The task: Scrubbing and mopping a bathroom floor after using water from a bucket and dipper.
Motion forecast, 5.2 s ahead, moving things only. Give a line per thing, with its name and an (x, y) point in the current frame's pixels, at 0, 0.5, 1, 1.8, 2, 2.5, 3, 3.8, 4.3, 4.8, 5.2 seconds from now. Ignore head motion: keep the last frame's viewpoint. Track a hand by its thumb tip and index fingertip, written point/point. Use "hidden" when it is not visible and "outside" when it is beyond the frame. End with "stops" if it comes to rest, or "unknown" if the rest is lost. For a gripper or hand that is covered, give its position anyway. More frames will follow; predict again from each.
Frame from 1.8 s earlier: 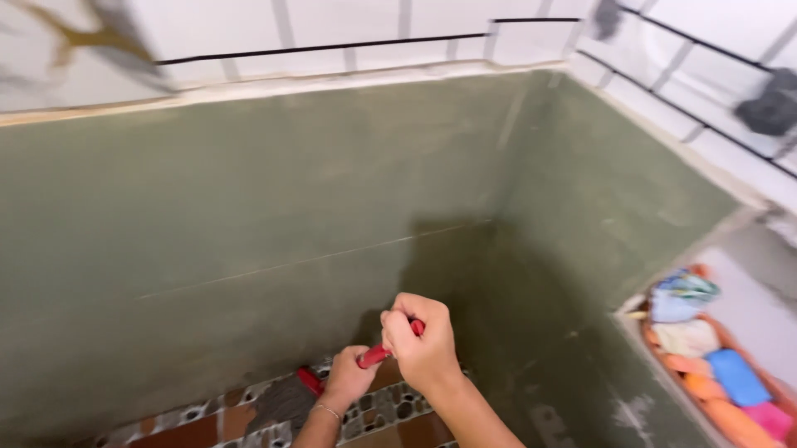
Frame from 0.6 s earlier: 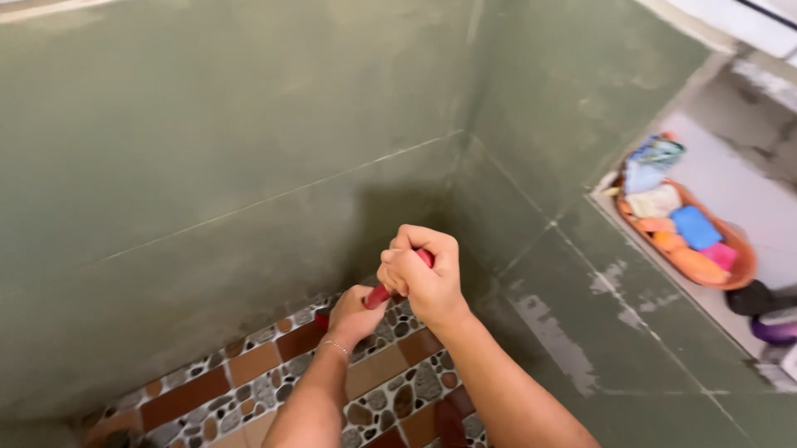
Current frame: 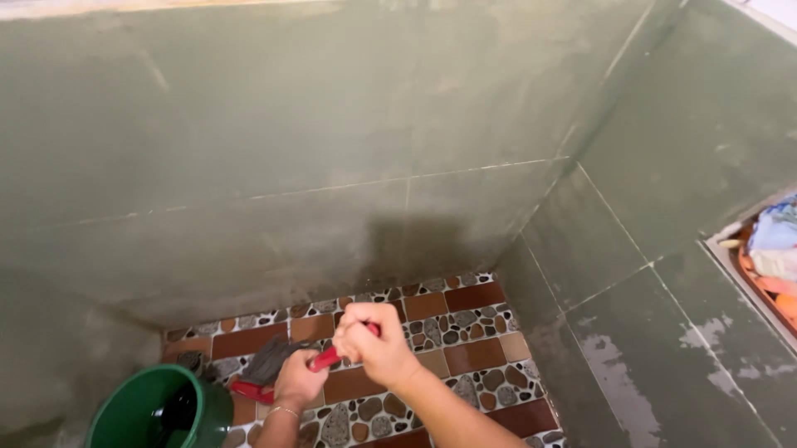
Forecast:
red-handled mop with grey strings: (315, 363) (414, 339) (624, 335) (552, 328) (430, 332) (306, 393) (415, 398) (608, 441) outside outside outside
left hand: (326, 362)/(324, 360) (410, 339)/(408, 333) (601, 337)/(593, 336) (545, 337)/(533, 332) (437, 340)/(427, 336) (326, 382)/(323, 378) (412, 377)/(411, 371) (601, 424)/(585, 421) (456, 439)/(445, 438) outside (396, 441)/(386, 447)
right hand: (350, 329)/(355, 340) (482, 302)/(489, 321) (771, 299)/(786, 330) (669, 285)/(668, 287) (494, 282)/(497, 292) (319, 364)/(327, 379) (473, 371)/(488, 395) (727, 430)/outside outside outside outside

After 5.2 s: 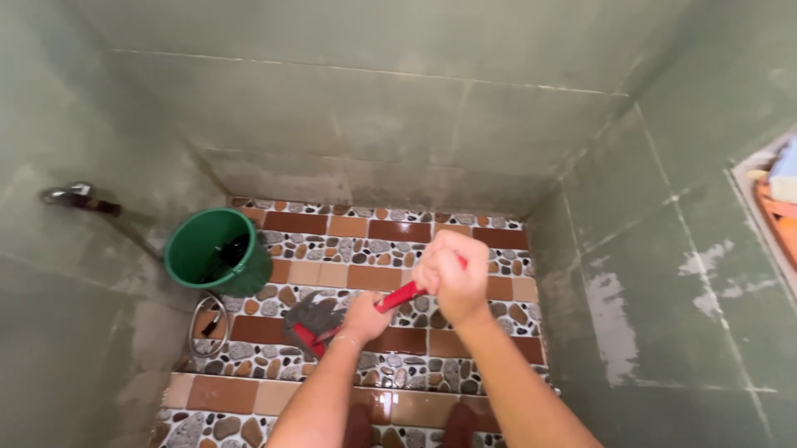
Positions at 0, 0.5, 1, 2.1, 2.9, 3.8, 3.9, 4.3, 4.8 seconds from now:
red-handled mop with grey strings: (380, 306) (540, 322) (584, 349) outside outside outside outside outside outside
left hand: (397, 306)/(386, 311) (544, 324)/(537, 322) (593, 357)/(565, 356) (150, 434)/(146, 441) outside outside outside outside outside
right hand: (433, 251)/(434, 271) (651, 282)/(658, 311) (691, 311)/(698, 339) outside outside unknown

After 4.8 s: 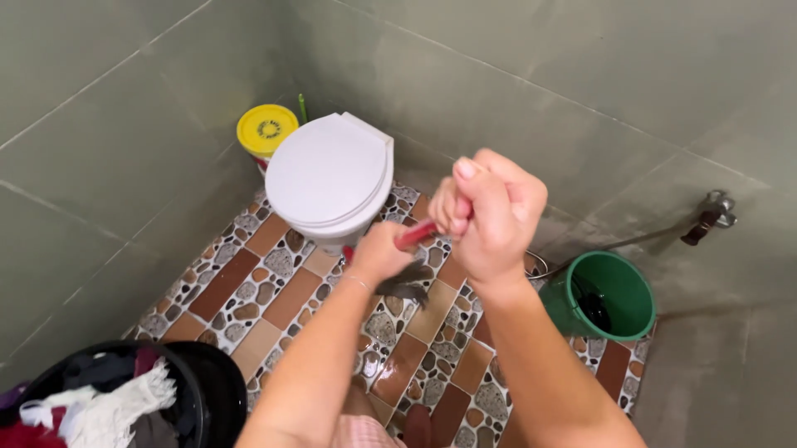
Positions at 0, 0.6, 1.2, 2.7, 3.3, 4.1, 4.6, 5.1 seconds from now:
red-handled mop with grey strings: (400, 241) (222, 195) (122, 164) (276, 180) (165, 358) outside outside (464, 296)
left hand: (415, 246)/(414, 244) (269, 198)/(261, 211) (193, 181)/(190, 186) (314, 183)/(311, 194) (231, 314)/(232, 329) outside outside/(277, 447) (442, 272)/(443, 267)
right hand: (470, 160)/(472, 205) (172, 165)/(180, 188) (57, 69)/(83, 104) (245, 63)/(283, 90) outside/(60, 319) outside outside (521, 264)/(580, 283)

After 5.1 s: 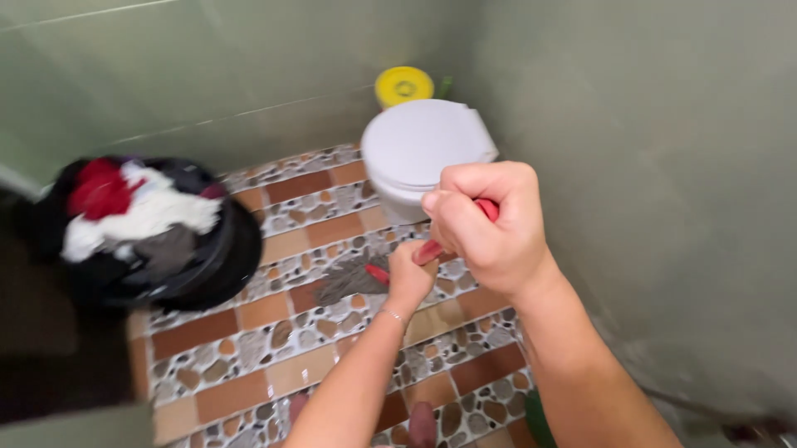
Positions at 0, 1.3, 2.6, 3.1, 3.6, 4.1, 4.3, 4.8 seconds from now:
red-handled mop with grey strings: (420, 258) (130, 337) (481, 263) (511, 294) (248, 295) (4, 381) (11, 395) (259, 289)
left hand: (433, 256)/(436, 254) (208, 324)/(206, 328) (501, 249)/(482, 265) (524, 302)/(521, 301) (307, 288)/(308, 291) (108, 347)/(118, 353) (110, 346)/(118, 365) (299, 260)/(299, 282)
right hand: (436, 196)/(469, 239) (43, 285)/(90, 311) (547, 224)/(575, 271) (566, 252)/(574, 297) (205, 195)/(232, 237) outside outside (226, 231)/(273, 254)

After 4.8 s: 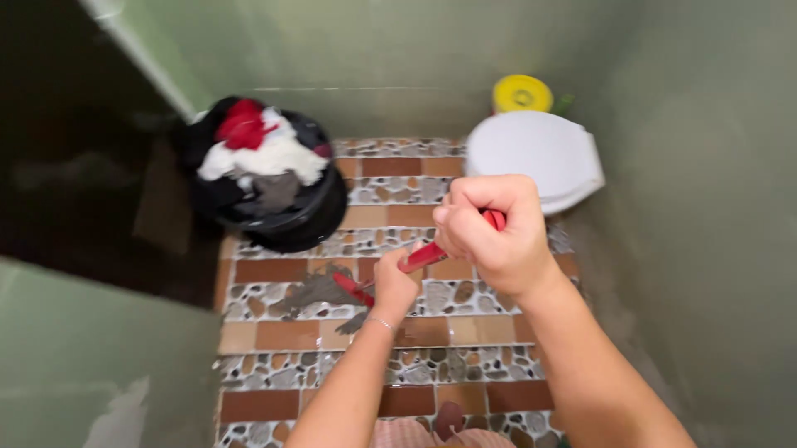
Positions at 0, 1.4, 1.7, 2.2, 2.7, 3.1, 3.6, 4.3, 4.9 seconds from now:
red-handled mop with grey strings: (406, 264) (401, 247) (241, 236) (187, 234) (302, 147) (431, 72) (418, 23) outside outside
left hand: (423, 246)/(414, 266) (437, 269)/(427, 269) (311, 250)/(305, 249) (264, 253)/(258, 256) (347, 183)/(341, 195) (453, 125)/(448, 135) (438, 94)/(433, 99) (385, 35)/(373, 48) (483, 55)/(476, 61)
right hand: (448, 209)/(484, 241) (446, 167)/(460, 206) (234, 136)/(256, 167) (163, 115)/(189, 141) outside/(330, 23) outside outside outside outside

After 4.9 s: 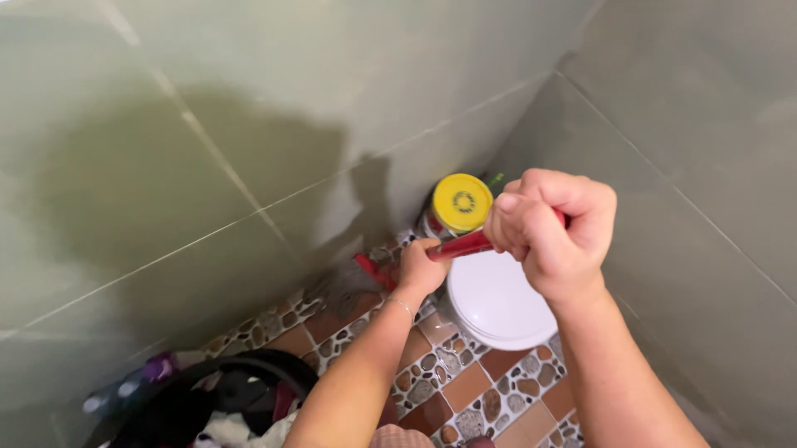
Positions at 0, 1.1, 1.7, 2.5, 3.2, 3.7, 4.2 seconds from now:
red-handled mop with grey strings: (432, 254) (342, 351) (202, 344) (140, 337) outside outside outside
left hand: (449, 251)/(441, 256) (359, 336)/(354, 337) (269, 308)/(257, 322) (159, 305)/(155, 325) outside (47, 333)/outside (286, 243)/(261, 232)
right hand: (511, 199)/(534, 240) (379, 286)/(412, 323) (125, 278)/(177, 309) (85, 311)/(61, 261) outside (24, 307)/(33, 279) (332, 229)/(345, 216)

